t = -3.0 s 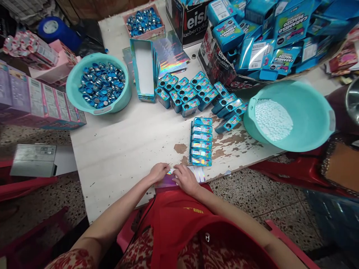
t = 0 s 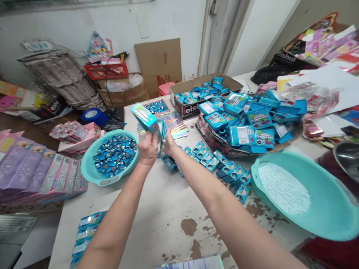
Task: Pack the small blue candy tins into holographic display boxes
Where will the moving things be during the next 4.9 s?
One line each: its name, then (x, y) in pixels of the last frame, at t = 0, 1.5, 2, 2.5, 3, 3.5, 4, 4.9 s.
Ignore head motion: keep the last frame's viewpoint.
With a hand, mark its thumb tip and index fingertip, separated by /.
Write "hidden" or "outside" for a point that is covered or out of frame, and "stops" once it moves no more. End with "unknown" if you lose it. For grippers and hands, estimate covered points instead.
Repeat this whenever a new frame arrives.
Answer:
empty blue display tray: (145, 118) (185, 222) stops
small blue candy tin: (242, 194) hidden (220, 204) stops
handful of blue metal caps: hidden hidden (113, 166) (208, 220) (227, 228) (239, 231) (238, 232) (246, 231)
left hand: (154, 134)/(155, 140) (135, 159)/(130, 159) (124, 154)/(119, 158) unknown

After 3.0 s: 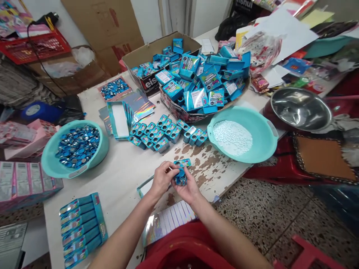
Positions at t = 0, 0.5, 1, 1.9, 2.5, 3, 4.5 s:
handful of blue metal caps: (181, 178) (190, 177) (191, 178) (195, 175) (185, 173) (198, 169) (206, 154)
left hand: (178, 170)/(178, 172) (186, 171)/(189, 170) (186, 176)/(190, 176) (185, 164)/(181, 158) (157, 148)/(157, 144) (164, 146)/(161, 139) (191, 134)/(188, 129)
right hand: (183, 164)/(179, 166) (189, 169)/(188, 167) (190, 171)/(193, 172) (191, 171)/(194, 169) (180, 168)/(183, 167) (195, 161)/(195, 162) (205, 143)/(202, 147)

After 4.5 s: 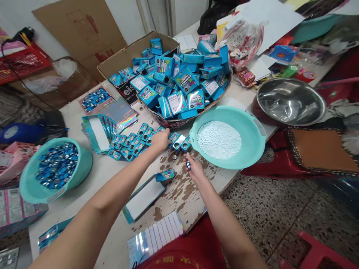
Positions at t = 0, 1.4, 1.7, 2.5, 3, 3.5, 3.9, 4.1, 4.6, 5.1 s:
handful of blue metal caps: (188, 164) (192, 171) (189, 173) hidden hidden hidden hidden (185, 159) (185, 168) (186, 178)
bunch of small blue candy tins: (180, 142) (180, 142) (180, 142) (181, 139) (181, 142) (175, 139) (175, 143) (171, 150) (166, 164) (167, 177)
cluster of small blue candy tins: (145, 135) (145, 135) (145, 135) (145, 135) (145, 135) (145, 135) (145, 135) (145, 135) (155, 140) (164, 154)
small blue candy tin: hidden hidden hidden hidden hidden hidden hidden (163, 132) (163, 132) (171, 142)
left hand: (172, 143)/(169, 138) (185, 153)/(186, 148) (184, 162)/(187, 163) (183, 143)/(176, 136) (185, 153)/(178, 136) (182, 149)/(177, 134) (178, 151)/(177, 137) (178, 163)/(176, 147) (159, 125)/(154, 128) (169, 141)/(164, 141)
right hand: (186, 152)/(185, 156) (190, 158)/(188, 162) (188, 157)/(184, 164) unknown

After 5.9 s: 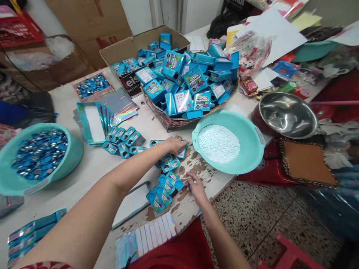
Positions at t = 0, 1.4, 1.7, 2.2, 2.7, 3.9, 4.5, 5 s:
handful of blue metal caps: (190, 187) hidden (217, 203) (205, 212) (207, 212) hidden (185, 194) (176, 194)
small blue candy tin: (182, 152) (192, 174) stops
left hand: (177, 157)/(187, 143) (160, 151)/(162, 148) (184, 174)/(187, 169) (191, 184)/(194, 185) (190, 168)/(191, 163) (183, 193)/(179, 186) (165, 167)/(167, 162) (175, 196)/(181, 187)
right hand: (188, 179)/(186, 173) (191, 180)/(193, 171) (218, 185)/(208, 182) (210, 188)/(199, 193) (205, 192)/(199, 188) (180, 186)/(180, 189) (185, 187)/(186, 185) (178, 186)/(176, 183)

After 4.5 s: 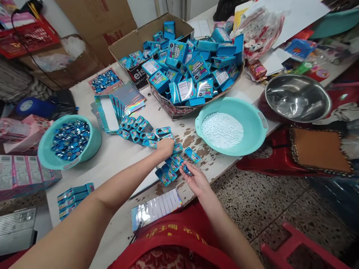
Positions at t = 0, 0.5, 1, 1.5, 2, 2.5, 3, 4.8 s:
handful of blue metal caps: (187, 170) (179, 168) (174, 167) (173, 162) hidden hidden hidden hidden
left hand: (170, 150)/(172, 146) (179, 171)/(184, 165) (169, 162)/(173, 162) (166, 156)/(169, 155) (166, 146)/(165, 141) (172, 157)/(169, 155) (163, 142)/(161, 135) (158, 133)/(160, 131)
right hand: (187, 164)/(188, 163) (180, 161)/(179, 160) (171, 160)/(173, 159) (173, 153)/(172, 154) (176, 158)/(178, 158) (170, 154)/(172, 156) (177, 152)/(177, 153) (180, 120)/(180, 120)

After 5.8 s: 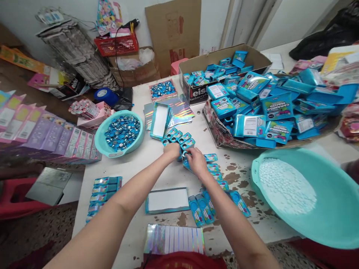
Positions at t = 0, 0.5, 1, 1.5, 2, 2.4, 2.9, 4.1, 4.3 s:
handful of blue metal caps: hidden hidden (119, 145) (172, 172) (186, 172) (190, 172) (198, 175) (202, 165) (197, 159)
right hand: (187, 154)/(185, 152) (191, 163)/(190, 160) (156, 169)/(156, 170) (176, 156)/(172, 159) (187, 162)/(187, 161) (193, 161)/(190, 163) (198, 168)/(198, 165) (199, 158)/(202, 159) (195, 154)/(198, 154)

